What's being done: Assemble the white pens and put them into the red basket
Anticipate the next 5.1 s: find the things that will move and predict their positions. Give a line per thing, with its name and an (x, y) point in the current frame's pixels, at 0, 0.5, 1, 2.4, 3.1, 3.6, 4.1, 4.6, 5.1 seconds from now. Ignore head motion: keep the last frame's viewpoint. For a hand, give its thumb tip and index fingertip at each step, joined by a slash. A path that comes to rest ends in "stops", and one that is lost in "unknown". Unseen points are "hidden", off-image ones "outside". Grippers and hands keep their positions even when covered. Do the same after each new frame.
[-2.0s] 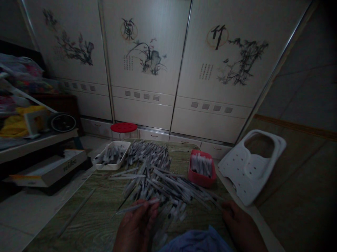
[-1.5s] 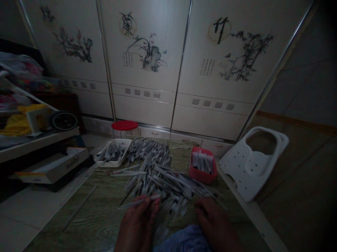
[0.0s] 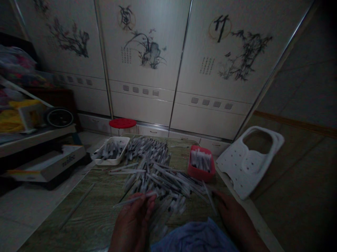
white pen: (136, 200) (135, 200) (138, 199) (165, 206) (165, 207) (166, 207) stops
left hand: (145, 199)/(143, 196) (145, 198)/(143, 196) (147, 198)/(146, 196) (174, 205)/(167, 204) (175, 207)/(169, 206) (177, 209)/(170, 207) (177, 208)/(170, 208) stops
right hand: (219, 202)/(213, 192) (221, 205)/(215, 202) (227, 218)/(232, 224) (188, 212)/(188, 211) stops

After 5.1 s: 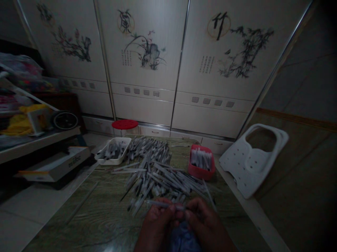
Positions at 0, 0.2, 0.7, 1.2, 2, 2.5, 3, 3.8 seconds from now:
white pen: (166, 206) (168, 207) (167, 206) (168, 206) (168, 206) (167, 206) (168, 209) (141, 193)
left hand: (177, 205)/(171, 206) (178, 206)/(172, 207) (177, 206)/(171, 206) (178, 208)/(172, 207) (177, 207)/(172, 207) (179, 209)/(174, 209) (174, 204)/(175, 211) (148, 187)/(148, 190)
right hand: (186, 209)/(187, 216) (188, 207)/(190, 225) (189, 207)/(190, 224) (189, 205)/(189, 224) (189, 205)/(188, 223) (188, 206)/(189, 225) (190, 206)/(191, 226) (203, 172)/(204, 168)

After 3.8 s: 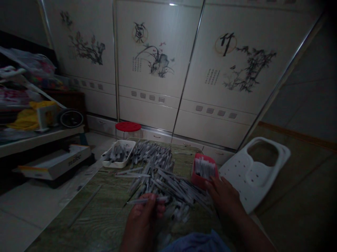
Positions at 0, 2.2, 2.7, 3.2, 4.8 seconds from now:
white pen: (149, 200) (217, 214) (211, 216) (209, 218) (192, 226)
left hand: (157, 194)/(156, 197) (175, 220)/(179, 212) (186, 222)/(190, 222) (184, 221)/(189, 221) (181, 206)/(180, 204)
right hand: (208, 183)/(209, 178) (235, 211)/(232, 222) (228, 212)/(227, 222) (229, 212)/(230, 227) unknown

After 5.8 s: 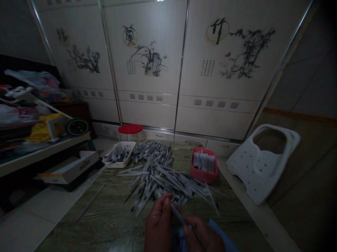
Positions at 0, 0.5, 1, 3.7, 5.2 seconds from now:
white pen: (179, 216) (175, 214) (199, 176) hidden hidden
pile of white pens: (166, 185) (166, 185) (166, 185) (163, 189) (156, 188)
left hand: (171, 198)/(172, 196) (164, 196)/(165, 191) (153, 190)/(152, 185) (137, 208)/(147, 200) (108, 201)/(115, 191)

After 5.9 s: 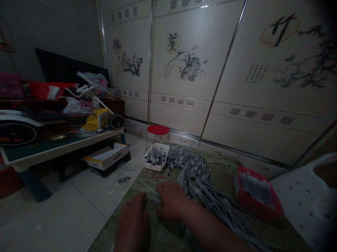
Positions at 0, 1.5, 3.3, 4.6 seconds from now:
pile of white pens: (211, 203) (209, 208) (216, 216) (225, 214)
left hand: (140, 212)/(144, 195) (198, 217)/(195, 204) (169, 194)/(177, 196) outside/(233, 237)
right hand: (158, 212)/(158, 192) (216, 195)/(214, 190) outside/(235, 240) outside

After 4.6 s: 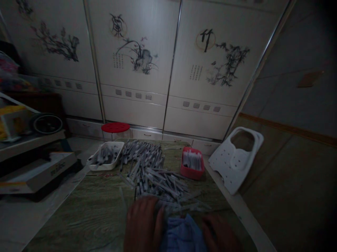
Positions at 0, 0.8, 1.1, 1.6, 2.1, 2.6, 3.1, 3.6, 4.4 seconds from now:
pile of white pens: (158, 188) (158, 187) (156, 187) (153, 187) (151, 189) (156, 191) (157, 193) (157, 193) (151, 191)
left hand: (163, 212)/(162, 202) (142, 202)/(137, 193) (141, 207)/(143, 196) (135, 216)/(145, 194) (142, 204)/(142, 192) (136, 200)/(133, 191) (129, 201)/(134, 199) (123, 208)/(133, 197) (131, 201)/(134, 194)
right hand: (210, 222)/(205, 217) (179, 195)/(178, 194) (175, 201)/(169, 197) (171, 187)/(166, 181) (160, 171)/(159, 172) (176, 173)/(172, 172) unknown

